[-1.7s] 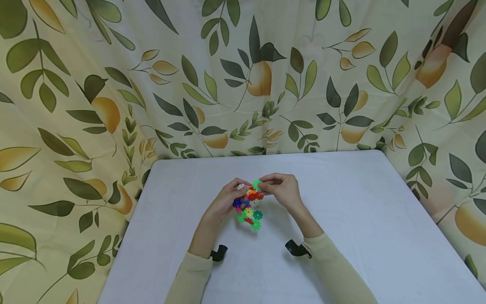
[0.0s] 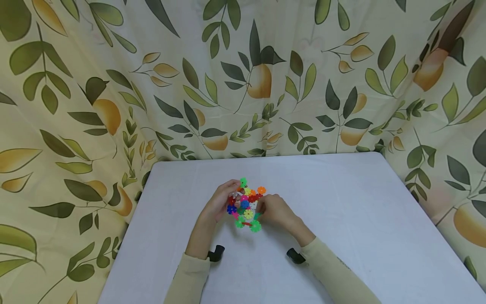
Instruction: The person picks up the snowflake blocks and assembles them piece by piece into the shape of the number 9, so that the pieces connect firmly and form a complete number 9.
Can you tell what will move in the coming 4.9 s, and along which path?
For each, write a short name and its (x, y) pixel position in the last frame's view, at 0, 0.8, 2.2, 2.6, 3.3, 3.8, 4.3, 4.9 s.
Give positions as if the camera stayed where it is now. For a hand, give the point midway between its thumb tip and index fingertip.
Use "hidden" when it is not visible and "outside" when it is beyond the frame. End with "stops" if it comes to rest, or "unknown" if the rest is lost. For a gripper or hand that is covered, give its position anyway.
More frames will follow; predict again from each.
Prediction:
dark green snowflake block: (257, 215) (256, 185) (255, 189) (252, 186) (249, 185) stops
right hand: (266, 216) (267, 186) (266, 189) (266, 187) (270, 193) (272, 193) (269, 183) (268, 182)

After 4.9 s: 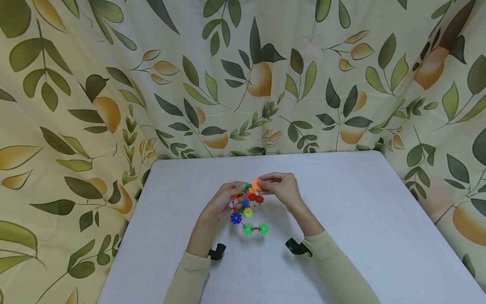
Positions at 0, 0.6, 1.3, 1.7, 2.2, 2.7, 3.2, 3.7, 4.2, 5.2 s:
light green snowflake block: (239, 188) (239, 188) (236, 195) (237, 196) (235, 194) (234, 194) (236, 195) (236, 195) (239, 197) (230, 197)
dark green snowflake block: (248, 186) (245, 188) (242, 191) (241, 192) (240, 191) (238, 190) (240, 192) (241, 192) (243, 194) (233, 192)
orange snowflake block: (256, 184) (253, 188) (250, 185) (249, 186) (246, 183) (245, 183) (246, 185) (247, 185) (248, 187) (238, 184)
red snowflake block: (260, 199) (260, 199) (260, 199) (258, 198) (261, 201) (256, 186) (254, 183) (254, 183) (255, 185) (244, 182)
right hand: (268, 180) (265, 183) (268, 187) (267, 198) (269, 200) (267, 186) (266, 184) (266, 185) (265, 187) (263, 206)

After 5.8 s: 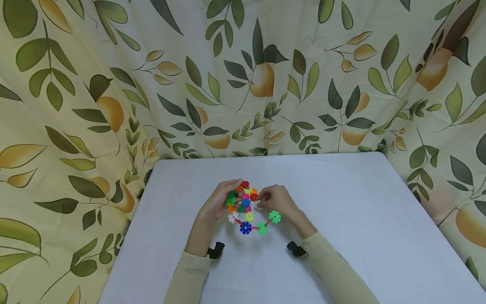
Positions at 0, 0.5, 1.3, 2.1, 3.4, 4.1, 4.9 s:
white snowflake block: (258, 206) (260, 190) (256, 185) (254, 189) (248, 185) (245, 183) (245, 181)
red snowflake block: (254, 197) (254, 197) (254, 197) (254, 197) (255, 194) (259, 197) (254, 182)
right hand: (266, 203) (267, 189) (267, 182) (266, 188) (262, 197) (268, 197) (267, 183)

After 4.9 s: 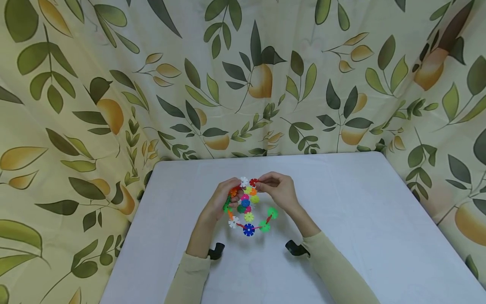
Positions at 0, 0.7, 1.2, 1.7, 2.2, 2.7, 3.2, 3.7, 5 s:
yellow snowflake block: (254, 198) (254, 198) (254, 198) (254, 198) (254, 198) (254, 198) (254, 198) (256, 200) (257, 180)
right hand: (266, 183) (265, 183) (265, 184) (264, 186) (272, 175) (267, 195) (261, 200) (264, 202) (266, 179)

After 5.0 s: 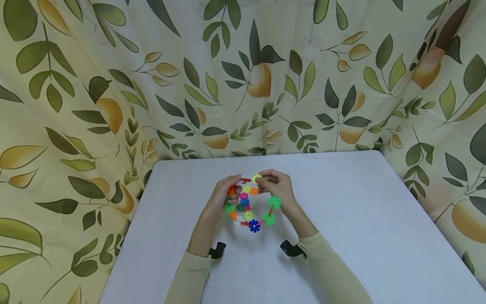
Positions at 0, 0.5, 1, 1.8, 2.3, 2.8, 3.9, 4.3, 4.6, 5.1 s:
multicolored snowflake block chain: (238, 220) (240, 220) (242, 223) (241, 221) (240, 221) (240, 221) (239, 222) (242, 223) (243, 224) (243, 233)
light green snowflake block: (229, 209) (231, 209) (233, 212) (230, 212) (229, 211) (229, 211) (229, 211) (231, 212) (232, 213) (231, 222)
orange snowflake block: (254, 191) (254, 191) (254, 191) (254, 191) (254, 190) (255, 188) (257, 178) stops
left hand: (249, 180) (255, 181) (255, 184) (251, 182) (249, 183) (248, 182) (250, 180) (251, 180) (251, 181) (256, 188)
right hand: (265, 178) (265, 178) (265, 179) (265, 177) (263, 191) (264, 188) (269, 179) (269, 181) stops

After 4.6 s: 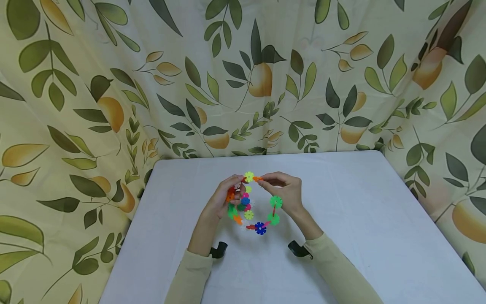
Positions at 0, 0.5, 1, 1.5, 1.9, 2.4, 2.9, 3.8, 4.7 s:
multicolored snowflake block chain: (244, 224) (243, 233) (241, 234) (246, 227) (247, 223) (247, 221) stops
light green snowflake block: (232, 213) (232, 222) (231, 223) (232, 220) (232, 216) (232, 215) (234, 217) stops
yellow snowflake block: (249, 177) (251, 183) (251, 184) (248, 181) (242, 175) (239, 173) (244, 180) stops
orange snowflake block: (257, 179) (259, 181) (259, 184) (256, 181) (250, 175) (246, 173) (251, 181) stops
left hand: (252, 180) (257, 187) (257, 189) (253, 184) (248, 179) (247, 177) (251, 180) (253, 181) (256, 183)

